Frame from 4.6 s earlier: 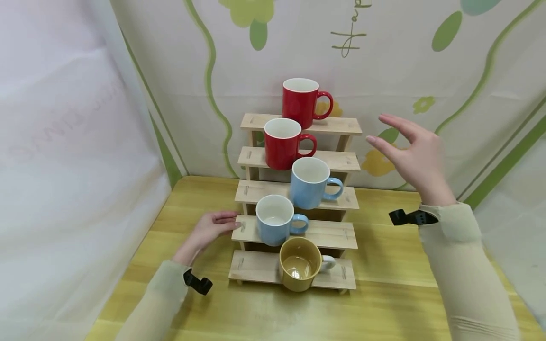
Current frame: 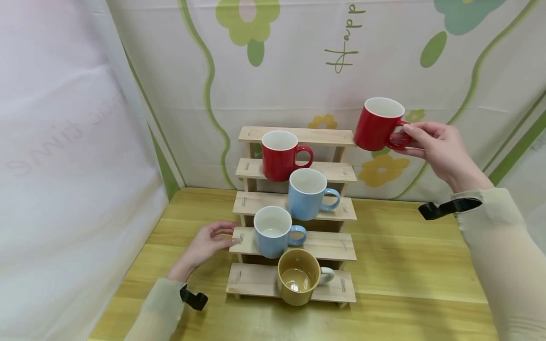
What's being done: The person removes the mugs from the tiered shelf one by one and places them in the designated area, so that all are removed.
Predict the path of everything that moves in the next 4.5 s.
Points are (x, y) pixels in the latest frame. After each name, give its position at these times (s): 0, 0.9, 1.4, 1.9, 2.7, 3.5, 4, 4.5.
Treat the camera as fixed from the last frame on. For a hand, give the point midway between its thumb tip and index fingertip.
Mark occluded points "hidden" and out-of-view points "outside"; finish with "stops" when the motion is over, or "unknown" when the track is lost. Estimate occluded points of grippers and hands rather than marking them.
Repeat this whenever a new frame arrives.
red mug: (379, 124) (388, 164) (373, 188) (368, 199) (369, 202) (364, 202) stops
right hand: (406, 128) (408, 173) (388, 197) (380, 207) (379, 211) (395, 166) (378, 141) (330, 136)

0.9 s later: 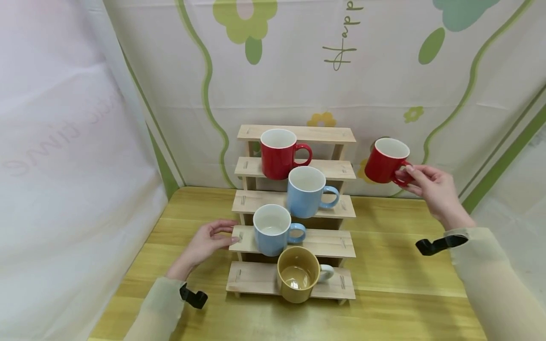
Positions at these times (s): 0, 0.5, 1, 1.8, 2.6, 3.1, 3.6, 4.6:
red mug: (386, 161) (371, 185) (367, 197) (367, 200) (363, 199) stops
right hand: (407, 170) (387, 194) (379, 204) (378, 209) (394, 164) (377, 139) (329, 134) (299, 147)

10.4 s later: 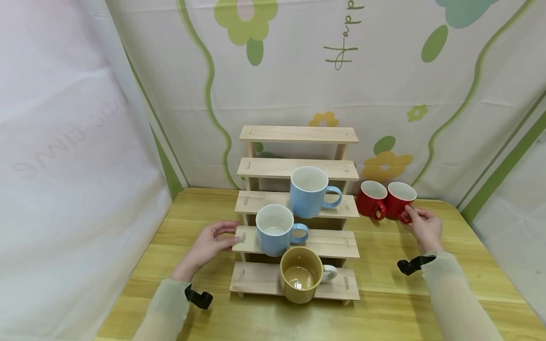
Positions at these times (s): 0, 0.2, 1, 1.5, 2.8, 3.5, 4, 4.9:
right hand: (410, 209) (408, 209) (407, 209) (421, 187) (367, 171) (339, 186) (332, 191) (331, 192)

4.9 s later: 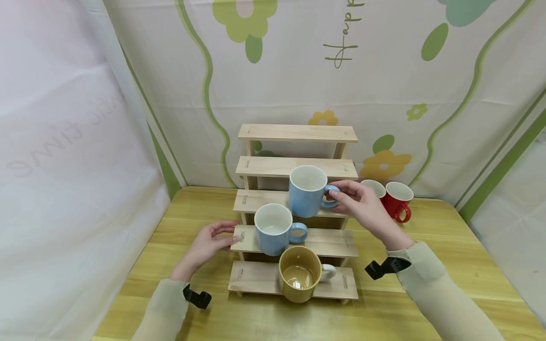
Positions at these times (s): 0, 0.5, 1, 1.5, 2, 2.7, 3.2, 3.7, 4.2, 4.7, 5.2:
light blue mug: (308, 190) (308, 190) (308, 190) (309, 189) (314, 188) (339, 183) (365, 183) (391, 183) (422, 174) (447, 160) (455, 158)
right hand: (331, 191) (331, 192) (331, 192) (333, 193) (339, 193) (367, 190) (395, 195) (420, 199) (453, 193) (476, 174) (477, 169)

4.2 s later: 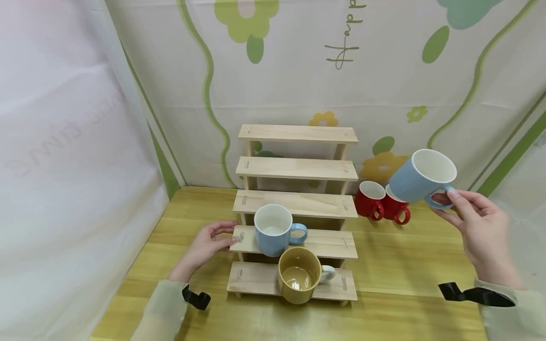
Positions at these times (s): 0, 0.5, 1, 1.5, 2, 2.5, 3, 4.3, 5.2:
light blue mug: (422, 176) (447, 162) (455, 160) (446, 172) (437, 189) (430, 204) (426, 205) (424, 204) (421, 208)
right hand: (452, 195) (476, 176) (477, 171) (463, 183) (451, 199) (441, 212) (434, 212) (429, 214) (448, 189)

